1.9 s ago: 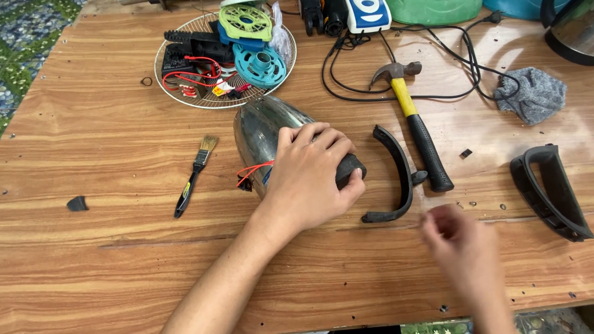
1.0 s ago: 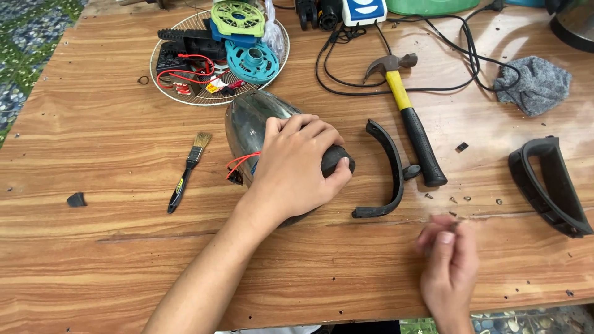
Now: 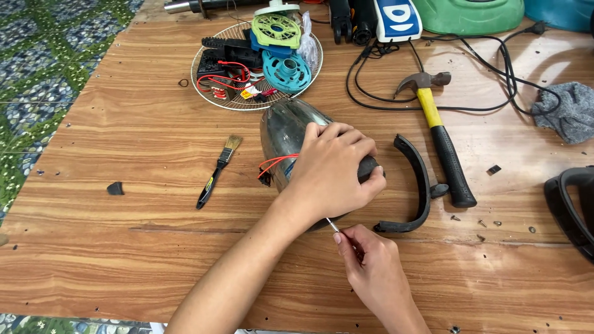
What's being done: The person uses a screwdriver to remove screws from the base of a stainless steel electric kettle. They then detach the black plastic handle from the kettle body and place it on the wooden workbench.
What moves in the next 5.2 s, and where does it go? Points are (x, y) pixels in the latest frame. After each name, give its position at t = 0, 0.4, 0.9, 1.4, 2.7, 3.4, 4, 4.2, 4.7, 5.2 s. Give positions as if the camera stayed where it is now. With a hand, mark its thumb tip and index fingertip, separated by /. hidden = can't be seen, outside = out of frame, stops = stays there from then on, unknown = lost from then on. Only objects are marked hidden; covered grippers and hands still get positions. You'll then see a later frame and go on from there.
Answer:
thin clear-handled screwdriver: (349, 241) (350, 239) (350, 236) (350, 236) (348, 232) (343, 222) (350, 217) (345, 213) (345, 217) (338, 215)
left hand: (380, 169)/(366, 158) (380, 169)/(366, 157) (381, 169)/(367, 158) (383, 169)/(376, 148) (384, 160)/(370, 153) (386, 156)/(372, 158) (394, 143)/(374, 151) (390, 144)/(375, 153) (382, 153)/(376, 152) (379, 153)/(376, 152)
right hand: (338, 238)/(340, 248) (339, 237)/(341, 247) (340, 234)/(344, 246) (343, 236)/(354, 238) (339, 229)/(344, 247) (343, 230)/(354, 238) (347, 215)/(359, 240) (343, 218)/(357, 233) (342, 212)/(344, 238) (346, 226)/(347, 235)

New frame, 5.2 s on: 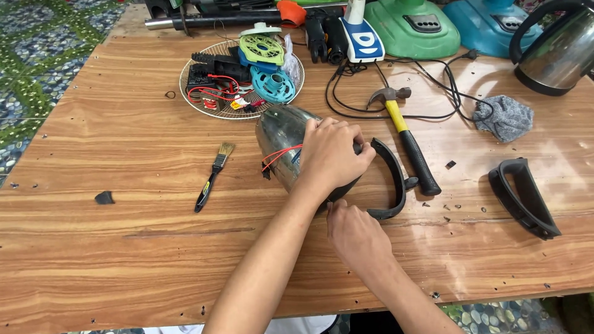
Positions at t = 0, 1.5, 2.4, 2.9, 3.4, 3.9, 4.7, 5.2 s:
thin clear-handled screwdriver: (331, 206) (337, 213) (329, 209) (332, 207) (338, 204) (342, 206) (349, 212) (341, 206)
right hand: (339, 215)/(340, 223) (339, 213)/(332, 225) (327, 212)/(337, 234) (333, 219)/(339, 226) (341, 212)/(345, 217) (341, 209)/(348, 216) stops

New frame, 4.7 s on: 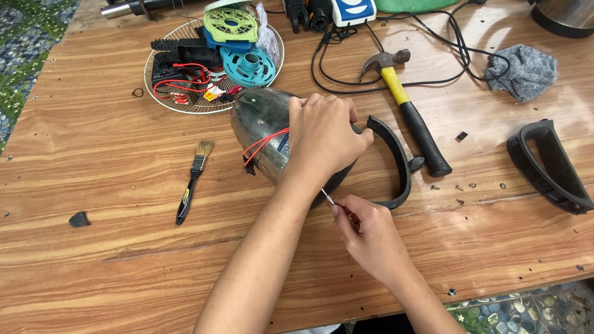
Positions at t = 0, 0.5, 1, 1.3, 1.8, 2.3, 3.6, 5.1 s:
thin clear-handled screwdriver: (345, 212) (336, 204) (335, 201) (335, 199) (336, 198) (337, 197) (337, 195) (343, 196)
right hand: (336, 208)/(340, 223) (335, 204)/(329, 228) (339, 202)/(339, 226) (344, 211)/(348, 216) (341, 203)/(344, 216) (343, 203)/(342, 210) (342, 200)/(341, 209) (344, 197)/(344, 207)

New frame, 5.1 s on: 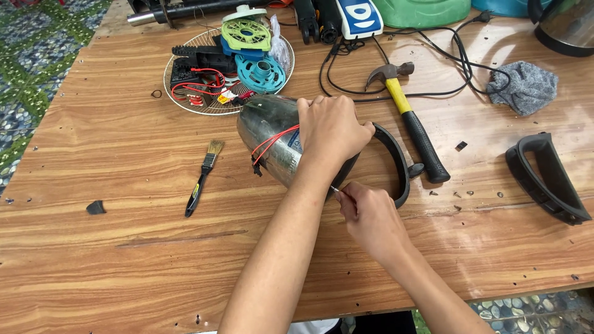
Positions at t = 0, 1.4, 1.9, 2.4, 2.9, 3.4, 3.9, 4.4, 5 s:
stainless steel kettle with black base: (293, 142) (303, 154) (303, 147) stops
thin clear-handled screwdriver: (342, 196) (335, 212) (338, 212) (339, 207) (342, 202) (350, 205) (349, 199) (347, 196) (355, 197)
left hand: (365, 125)/(354, 127) (354, 176)/(344, 128) (347, 154)/(325, 109) (344, 151)/(323, 108) (347, 146)/(323, 105) (350, 142)/(325, 103) (352, 141)/(328, 100) stops
right hand: (343, 197)/(343, 206) (333, 212)/(327, 227) (337, 210)/(326, 227) (338, 210)/(351, 225) (347, 203)/(341, 219) (346, 205)/(354, 216) (344, 199)/(342, 220) (346, 202)/(356, 209) (347, 195)/(363, 216)

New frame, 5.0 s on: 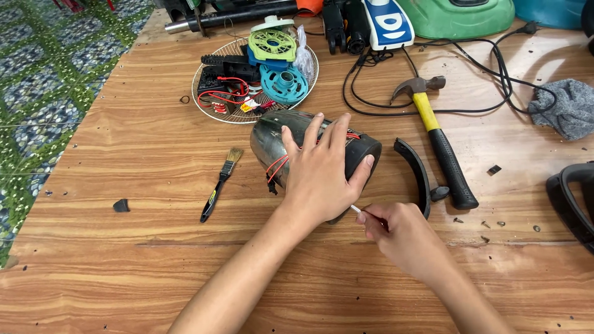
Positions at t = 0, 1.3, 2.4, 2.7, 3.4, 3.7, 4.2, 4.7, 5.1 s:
thin clear-handled screwdriver: (370, 218) (367, 219) (362, 210) stops
right hand: (361, 216)/(377, 239) (355, 217)/(367, 227) (362, 210)/(369, 218) (359, 213)/(371, 214) (361, 211)/(371, 212) (359, 213)/(363, 218) (361, 213)/(372, 212) (361, 210)/(370, 216) (357, 211)/(368, 218)

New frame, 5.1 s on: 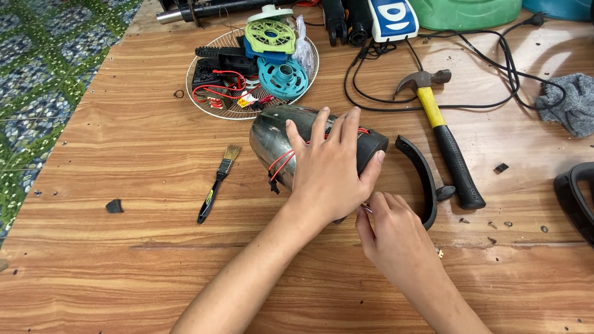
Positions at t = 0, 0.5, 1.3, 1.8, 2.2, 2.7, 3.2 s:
stainless steel kettle with black base: (317, 157) (317, 157) (317, 158) (318, 158) (315, 160) (319, 161) (330, 163)
thin clear-handled screwdriver: (370, 211) (371, 213) (370, 214) (376, 212) (490, 235) (561, 279) (518, 252)
left hand: (380, 153)/(355, 110) (379, 152)/(355, 110) (380, 153)/(355, 111) (380, 155)/(355, 112) (379, 154)/(354, 112) (380, 157)/(355, 115) (377, 166)/(360, 119)
right hand: (362, 212)/(373, 219) (361, 212)/(371, 215) (357, 208)/(367, 220) (363, 205)/(367, 212) (473, 231)/(475, 235) outside (491, 232)/(497, 261)

